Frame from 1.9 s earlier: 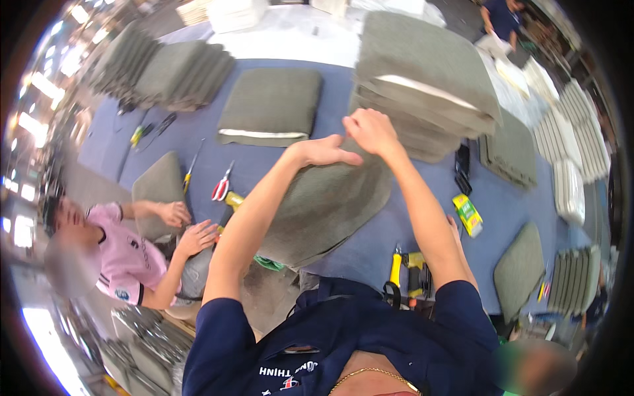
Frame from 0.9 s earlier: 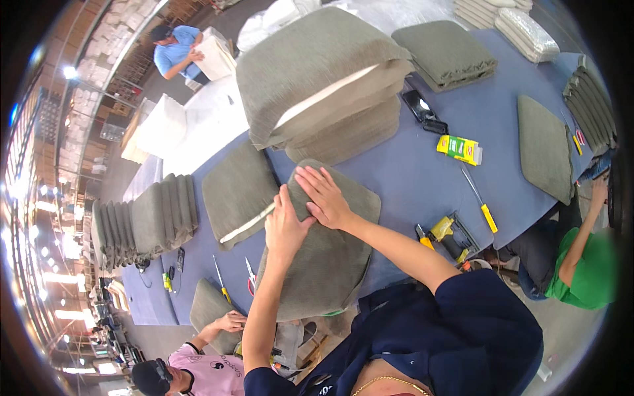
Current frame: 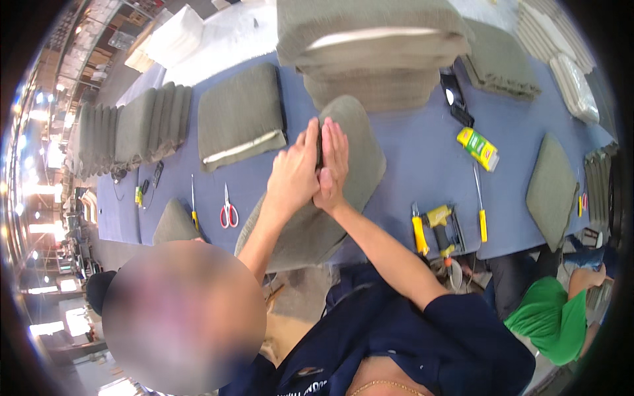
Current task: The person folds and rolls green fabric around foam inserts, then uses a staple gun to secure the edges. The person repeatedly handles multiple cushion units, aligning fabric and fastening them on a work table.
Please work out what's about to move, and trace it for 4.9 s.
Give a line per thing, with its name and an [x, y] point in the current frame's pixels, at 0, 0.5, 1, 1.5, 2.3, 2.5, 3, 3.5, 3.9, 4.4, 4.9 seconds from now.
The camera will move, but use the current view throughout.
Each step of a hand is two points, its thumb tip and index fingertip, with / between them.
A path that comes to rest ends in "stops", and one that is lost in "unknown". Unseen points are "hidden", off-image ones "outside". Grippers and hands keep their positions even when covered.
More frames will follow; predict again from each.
green fabric-covered cushion: [317, 193] [329, 197] [368, 208] [371, 165] [353, 172] [351, 184] [359, 150] [342, 153] [356, 168] [353, 169] [325, 155]
left hand: [316, 165]/[311, 120] [318, 163]/[309, 113] [354, 172]/[331, 128] [354, 132]/[348, 93] [369, 112]/[370, 110] [354, 136]/[364, 132] [319, 148]/[316, 111] [302, 139]/[297, 97] [329, 154]/[319, 110] [336, 124]/[322, 108] [306, 139]/[297, 121]
right hand: [322, 168]/[326, 126] [319, 176]/[336, 142] [377, 181]/[404, 138] [356, 130]/[363, 87] [393, 152]/[405, 128] [378, 168]/[395, 125] [320, 153]/[333, 124] [330, 181]/[344, 152] [368, 183]/[384, 154] [311, 98]/[328, 100] [278, 120]/[279, 115]

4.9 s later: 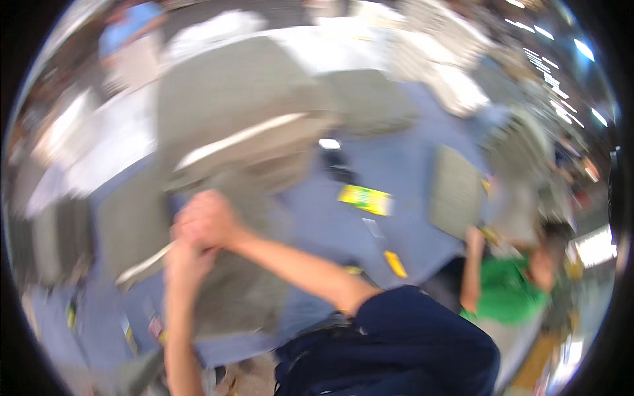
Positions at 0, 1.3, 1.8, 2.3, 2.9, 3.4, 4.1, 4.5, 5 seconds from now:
green fabric-covered cushion: [238, 259] [267, 279] [267, 279] [257, 262] [249, 258] [265, 260] [242, 255] [254, 239] [259, 255]
left hand: [217, 247]/[206, 231] [288, 230]/[272, 204] [288, 220]/[273, 200] [258, 166]/[259, 165] [263, 203]/[251, 165] [292, 188]/[272, 162] [256, 207]/[237, 162] [259, 201]/[239, 155] [251, 251]/[228, 217]
right hand: [188, 233]/[189, 227] [284, 230]/[268, 202] [285, 224]/[270, 201] [248, 194]/[240, 163] [271, 232]/[281, 207] [291, 207]/[284, 173] [267, 233]/[277, 205] [289, 232]/[297, 210] [293, 274]/[293, 251]

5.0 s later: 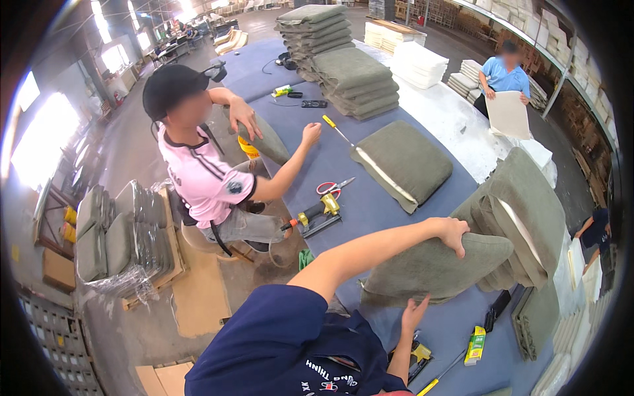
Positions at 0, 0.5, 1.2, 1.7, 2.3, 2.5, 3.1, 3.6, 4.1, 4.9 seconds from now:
green fabric-covered cushion: [436, 267] [434, 266] [435, 265] [438, 246] [445, 269] [449, 276] [451, 260] [454, 270] [438, 263] [440, 272]
left hand: [460, 259]/[469, 234] [463, 262]/[473, 237] [495, 245]/[483, 242] [460, 237]/[477, 215] [485, 243]/[479, 243] [467, 253]/[459, 256] [445, 244]/[462, 224] [458, 265]/[463, 238] [449, 256]/[452, 236] [460, 262]/[479, 243]
right hand: [414, 299]/[432, 293] [406, 307]/[419, 299] [485, 254]/[499, 241] [446, 254]/[465, 251] [456, 280]/[475, 281] [462, 285]/[483, 285] [439, 253]/[463, 250] [477, 272]/[492, 266] [471, 229]/[468, 235] [489, 263]/[502, 252]

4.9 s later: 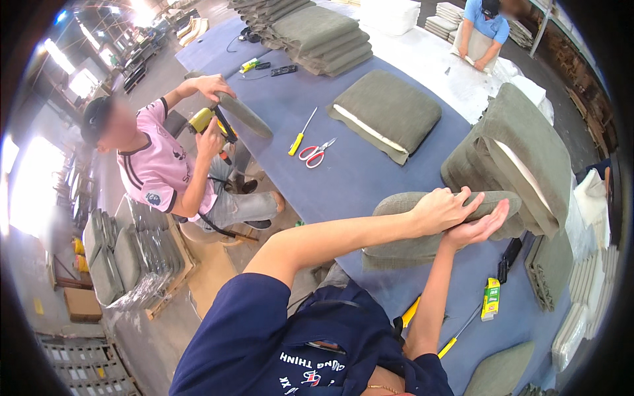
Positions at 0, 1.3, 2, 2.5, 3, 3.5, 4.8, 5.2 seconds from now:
green fabric-covered cushion: [436, 230] [441, 238] [433, 236] [430, 226] [431, 216] [432, 218] [417, 232] [435, 222]
left hand: [457, 217]/[476, 194] [424, 246]/[438, 208] [413, 237]/[412, 204] [412, 223]/[409, 196] [410, 205]/[405, 182] [410, 208]/[405, 184] [450, 239]/[462, 233] [458, 164]/[455, 164]
right hand: [490, 217]/[504, 202] [420, 269]/[435, 256] [417, 270]/[431, 258] [416, 270]/[427, 260] [415, 275]/[426, 262] [417, 274]/[429, 261] [415, 282]/[447, 250] [452, 273]/[455, 237]

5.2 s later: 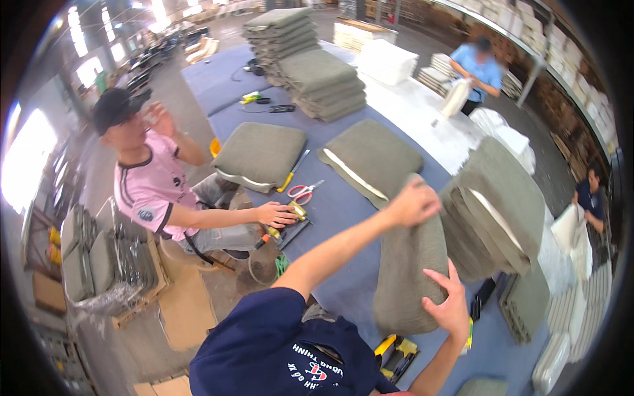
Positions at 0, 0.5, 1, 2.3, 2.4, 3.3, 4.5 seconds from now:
green fabric-covered cushion: [411, 259] [416, 301] [418, 279] [393, 242] [392, 242] [348, 291] [349, 282]
left hand: [435, 209]/[432, 210] [387, 232]/[376, 238] [348, 291]/[357, 261] [413, 237]/[409, 234] [412, 236]/[409, 230] [354, 322]/[363, 309] [363, 304]/[373, 294]
right hand: [425, 303]/[429, 271] [459, 343]/[459, 333] [487, 287]/[477, 280] [426, 224]/[424, 228] [426, 219]/[424, 226] [380, 265]/[384, 251] [373, 257]/[379, 268]

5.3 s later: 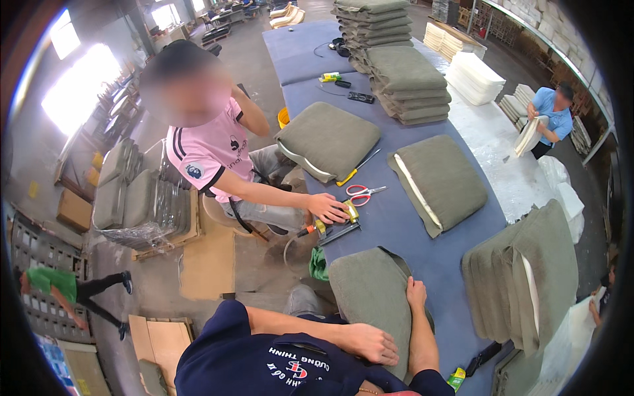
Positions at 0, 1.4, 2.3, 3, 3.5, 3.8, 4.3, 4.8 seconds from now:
green fabric-covered cushion: [374, 302] [457, 314] [456, 295] [418, 292] [420, 284] [415, 297] [381, 308] [383, 309]
left hand: [379, 363]/[397, 360] [476, 323]/[479, 309] [477, 309]/[492, 289] [379, 250]/[385, 227] [415, 237]/[415, 224] [402, 235]/[401, 244] [339, 272]/[342, 277] [359, 271]/[349, 277]
right hand: [410, 279]/[413, 286] [489, 323]/[480, 328] [506, 302]/[498, 306] [419, 286]/[439, 269] [422, 246]/[442, 251] [408, 261]/[424, 269] [364, 281]/[362, 265] [370, 273]/[368, 260]

